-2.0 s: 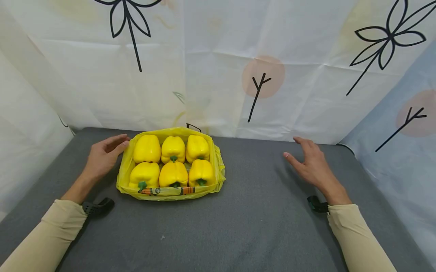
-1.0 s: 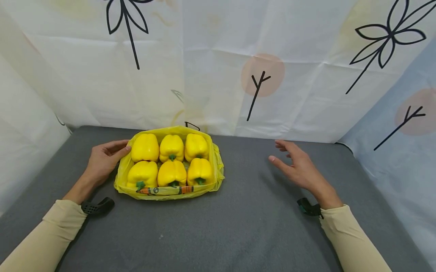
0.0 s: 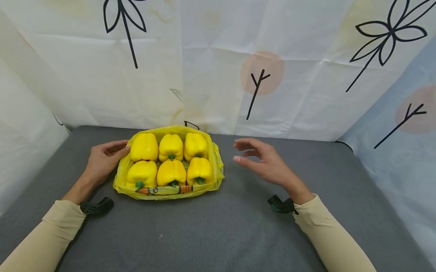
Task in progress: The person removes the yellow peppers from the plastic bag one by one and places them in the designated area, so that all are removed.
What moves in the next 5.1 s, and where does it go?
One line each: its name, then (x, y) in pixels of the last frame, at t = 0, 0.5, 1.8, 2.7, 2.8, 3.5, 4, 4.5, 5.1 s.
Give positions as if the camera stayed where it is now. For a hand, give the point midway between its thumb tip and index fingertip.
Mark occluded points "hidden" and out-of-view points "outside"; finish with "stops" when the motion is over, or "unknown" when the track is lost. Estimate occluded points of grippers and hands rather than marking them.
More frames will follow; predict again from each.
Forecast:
yellow bell pepper: (200, 171) (200, 171) (199, 170) (199, 170) (199, 170) (200, 168) (200, 162) (209, 152) (227, 141)
right hand: (234, 152) (210, 156) (203, 166) (201, 171) (201, 172) (201, 169) (203, 163) (211, 152) (229, 139)

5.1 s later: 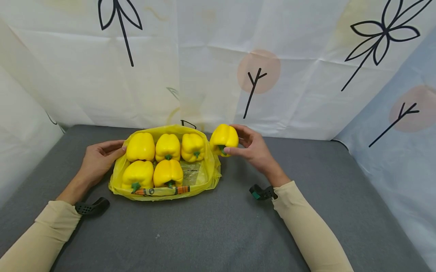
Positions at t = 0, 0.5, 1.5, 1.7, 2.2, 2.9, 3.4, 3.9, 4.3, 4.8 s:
yellow bell pepper: (224, 140) (233, 140) stops
right hand: (226, 138) (234, 137) (238, 138) (238, 138) (237, 137) (237, 138) (237, 138) (238, 138) (239, 136) (245, 130)

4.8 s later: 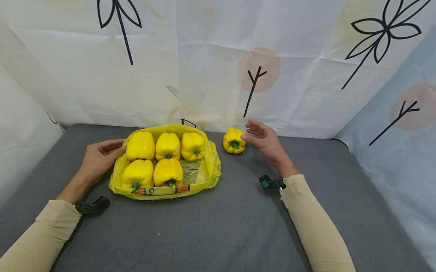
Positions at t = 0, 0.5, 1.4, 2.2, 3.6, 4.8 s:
right hand: (245, 129) (245, 125) (211, 134) (187, 153) (175, 168) (173, 171)

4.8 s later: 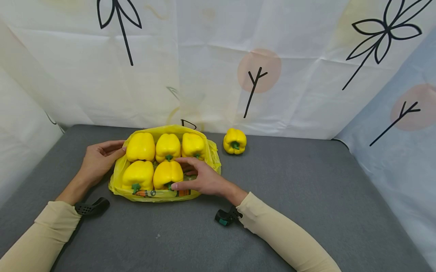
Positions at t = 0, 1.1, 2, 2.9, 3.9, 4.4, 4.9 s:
yellow bell pepper: (168, 175) (168, 177) (168, 178) (169, 178) (174, 171) (178, 164) (184, 157)
right hand: (173, 172) (173, 175) (173, 176) (173, 176) (178, 169) (183, 162) (189, 154)

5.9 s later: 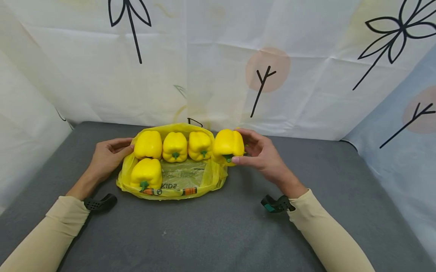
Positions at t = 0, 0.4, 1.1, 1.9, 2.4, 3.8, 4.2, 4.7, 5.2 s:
yellow bell pepper: (228, 147) (239, 140) (259, 130) (270, 129) (270, 132) (265, 143) stops
right hand: (232, 145) (244, 138) (264, 128) (275, 125) (274, 129) (270, 139) stops

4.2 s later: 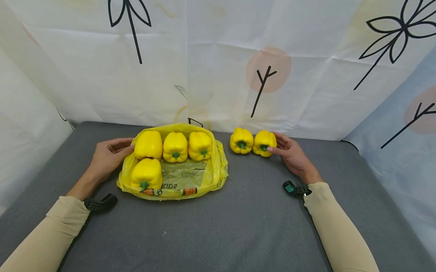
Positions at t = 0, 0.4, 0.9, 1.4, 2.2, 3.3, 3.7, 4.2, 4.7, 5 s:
right hand: (269, 139) (268, 140) (269, 139) (269, 139) (270, 138) (278, 131) (281, 127) (279, 124) (271, 124) (262, 126)

